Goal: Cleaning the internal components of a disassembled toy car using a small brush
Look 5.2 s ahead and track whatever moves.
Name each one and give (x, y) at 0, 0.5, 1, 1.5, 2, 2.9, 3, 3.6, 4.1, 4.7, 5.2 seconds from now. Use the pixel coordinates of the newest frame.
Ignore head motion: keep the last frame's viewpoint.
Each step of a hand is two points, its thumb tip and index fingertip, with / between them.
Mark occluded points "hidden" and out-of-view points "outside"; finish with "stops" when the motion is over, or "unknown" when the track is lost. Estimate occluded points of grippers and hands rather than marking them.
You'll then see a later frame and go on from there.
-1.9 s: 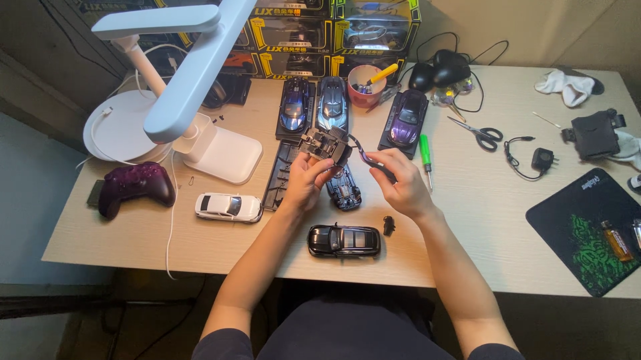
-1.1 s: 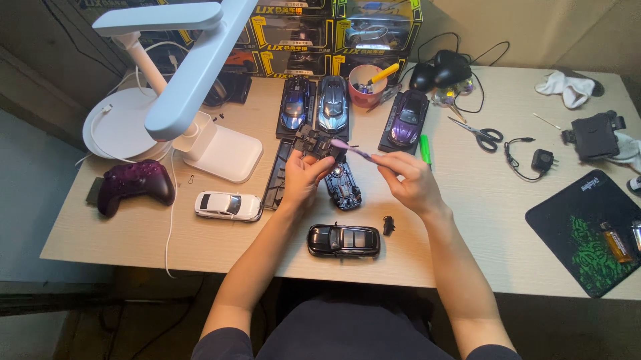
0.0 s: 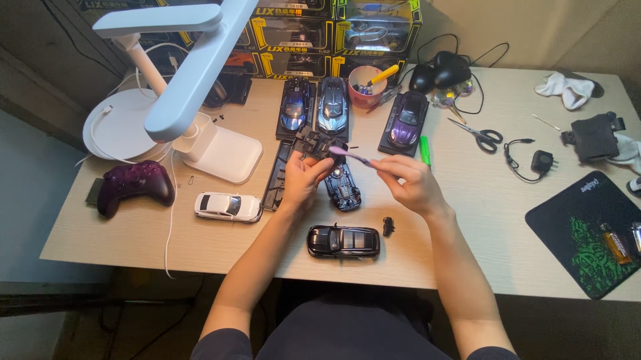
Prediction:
black toy car interior with seats: (319, 146) (321, 150) (323, 156) (334, 163) (331, 160) (315, 154) (330, 159) (315, 154) (331, 163) (328, 159) (318, 153)
purple and black toothbrush: (368, 162) (377, 151) (368, 157) (360, 162) (361, 162) (359, 164) (361, 163) (358, 165) (361, 163) (360, 164) (384, 146)
left hand: (331, 161)/(317, 145) (330, 166)/(317, 141) (328, 153)/(323, 145) (341, 161)/(336, 153) (337, 156)/(331, 150) (320, 146)/(316, 143) (335, 156)/(329, 149) (319, 145)/(314, 144) (339, 158)/(333, 152) (335, 156)/(330, 149) (322, 148)/(316, 143)
right hand: (377, 169)/(370, 164) (384, 161)/(377, 153) (376, 166)/(368, 157) (364, 171)/(359, 167) (366, 170)/(363, 168) (366, 173)/(362, 171) (367, 172)/(362, 168) (364, 174)/(360, 170) (367, 172)/(363, 168) (366, 173)/(362, 168) (371, 171)/(375, 159)

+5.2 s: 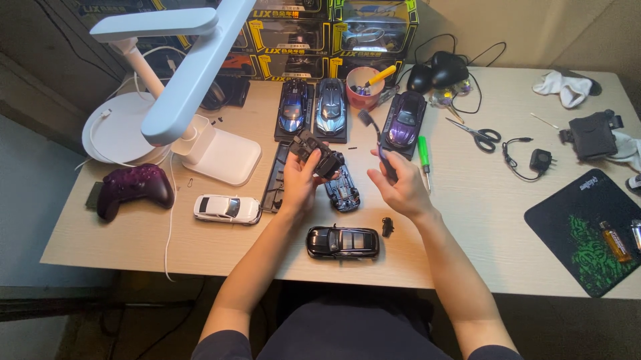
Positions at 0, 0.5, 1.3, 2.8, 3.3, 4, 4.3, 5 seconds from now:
black toy car interior with seats: (316, 154) (345, 159) (353, 199) (327, 154) (331, 155) (329, 154) (322, 149) (325, 150)
purple and black toothbrush: (382, 147) (368, 162) (371, 172) (368, 165) (363, 167) stops
left hand: (319, 149)/(314, 145) (337, 165)/(339, 153) (343, 185)/(357, 182) (321, 154)/(322, 151) (325, 155)/(324, 153) (321, 153)/(320, 152) stops
right hand: (369, 172)/(372, 159) (355, 185)/(363, 163) (378, 199)/(366, 174) (373, 179)/(363, 148) (367, 180)/(362, 148) (366, 178)/(357, 152) stops

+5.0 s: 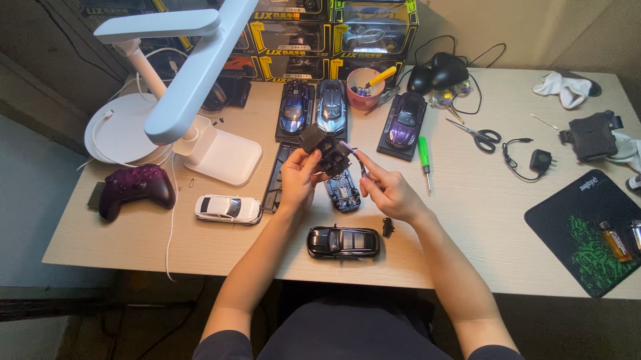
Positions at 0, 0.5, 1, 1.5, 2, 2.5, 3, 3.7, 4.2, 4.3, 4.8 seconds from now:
black toy car interior with seats: (325, 151) (324, 150) (322, 148) (320, 148) (325, 151) (332, 156) (332, 156) (331, 154) (325, 151) (329, 154) (339, 170)
left hand: (318, 151)/(317, 152) (317, 151)/(317, 152) (314, 149)/(314, 150) (313, 149)/(313, 152) (318, 150)/(319, 152) (327, 156)/(325, 155) (326, 155)/(325, 156) (324, 155)/(323, 155) (317, 150)/(318, 151) (323, 151)/(324, 151) (332, 158)/(338, 164)

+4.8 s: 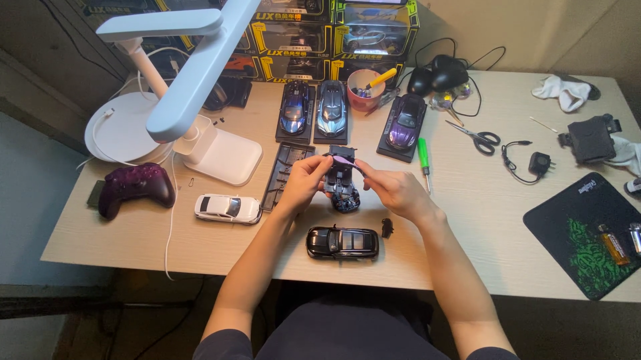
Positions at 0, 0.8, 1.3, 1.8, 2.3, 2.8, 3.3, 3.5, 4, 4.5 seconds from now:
black toy car interior with seats: (340, 170) (338, 167) (332, 166) (325, 161) (335, 166) (320, 160) (329, 162) (319, 157) (318, 156) (325, 159)
purple and black toothbrush: (362, 170) (361, 172) (363, 169) (364, 168) (363, 170) (364, 168) (364, 169) (367, 166) (372, 161) (370, 160)
left hand: (333, 159)/(338, 164) (335, 162)/(338, 160) (325, 156)/(331, 158) (327, 157)/(326, 157) (332, 161)/(336, 161) (330, 159)/(323, 156) (332, 163)/(329, 156) (326, 155)/(323, 145) (328, 154)/(321, 144) (335, 162)/(326, 152)
right hand: (370, 180)/(357, 161) (364, 175)/(358, 167) (368, 173)/(366, 169) (371, 171)/(368, 167) (367, 173)/(365, 169) (371, 172)/(367, 168) (371, 173)/(367, 168) (377, 170)/(373, 166) (384, 165)/(379, 161) (382, 165)/(377, 160)

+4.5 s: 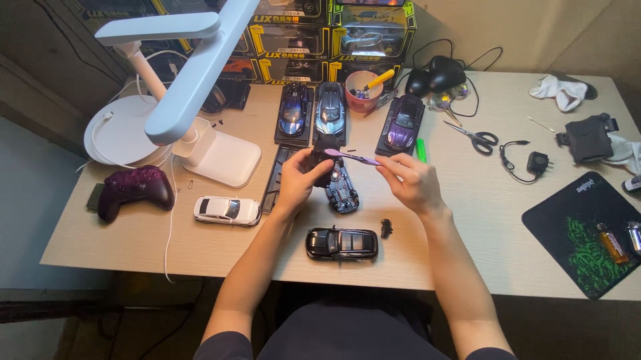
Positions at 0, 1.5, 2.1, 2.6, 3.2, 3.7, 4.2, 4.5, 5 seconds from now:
black toy car interior with seats: (324, 160) (315, 154) (389, 181) (405, 183) (395, 199) stops
purple and black toothbrush: (369, 161) (387, 147) (398, 140) (412, 132) (411, 130) (411, 130) (394, 139) (361, 167) (357, 169)
black toy SUV body shell: (342, 244) (342, 244) (342, 244) (342, 244) (348, 243) (345, 232) (319, 161) (314, 162) (313, 167)
left hand: (333, 163)/(325, 153) (310, 147)/(311, 143) (377, 202)/(377, 172) (387, 197)/(389, 168) (375, 245)/(367, 212) (352, 256)/(353, 221) (309, 143)/(330, 144) (312, 147)/(322, 146) (318, 155)/(322, 146)
right hand: (380, 166)/(375, 161) (396, 154)/(395, 152) (406, 148)/(401, 151) (418, 142)/(412, 147) (418, 142)/(410, 144) (417, 143)/(409, 146) (397, 148)/(398, 145) (373, 170)/(369, 166) (370, 173)/(364, 169)

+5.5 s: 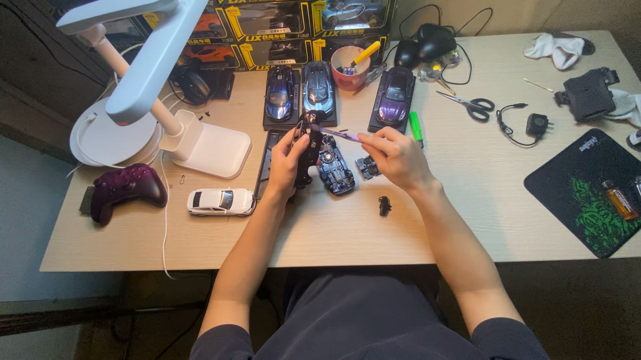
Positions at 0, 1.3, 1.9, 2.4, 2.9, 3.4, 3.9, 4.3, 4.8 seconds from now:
purple and black toothbrush: (353, 138) (337, 153) (326, 163) (323, 168) (329, 176) (329, 177) (332, 169) (336, 185) (340, 180)
black toy SUV body shell: (306, 150) (297, 144) (290, 145) (285, 144) (283, 142) (289, 144) (291, 146) (296, 149) (287, 145)
left hand: (310, 135)/(313, 127) (283, 131)/(298, 122) (268, 139)/(283, 120) (259, 136)/(281, 119) (259, 128)/(292, 120) (264, 128)/(300, 123) (266, 129)/(302, 123) (271, 130)/(306, 126) (263, 130)/(296, 122)
right hand: (364, 144)/(357, 139) (349, 161)/(344, 158) (338, 170)/(333, 168) (335, 175)/(329, 172) (341, 177)/(335, 175) (341, 180)/(335, 180) (347, 173)/(340, 173) (349, 187)/(343, 186) (354, 182)/(349, 183)

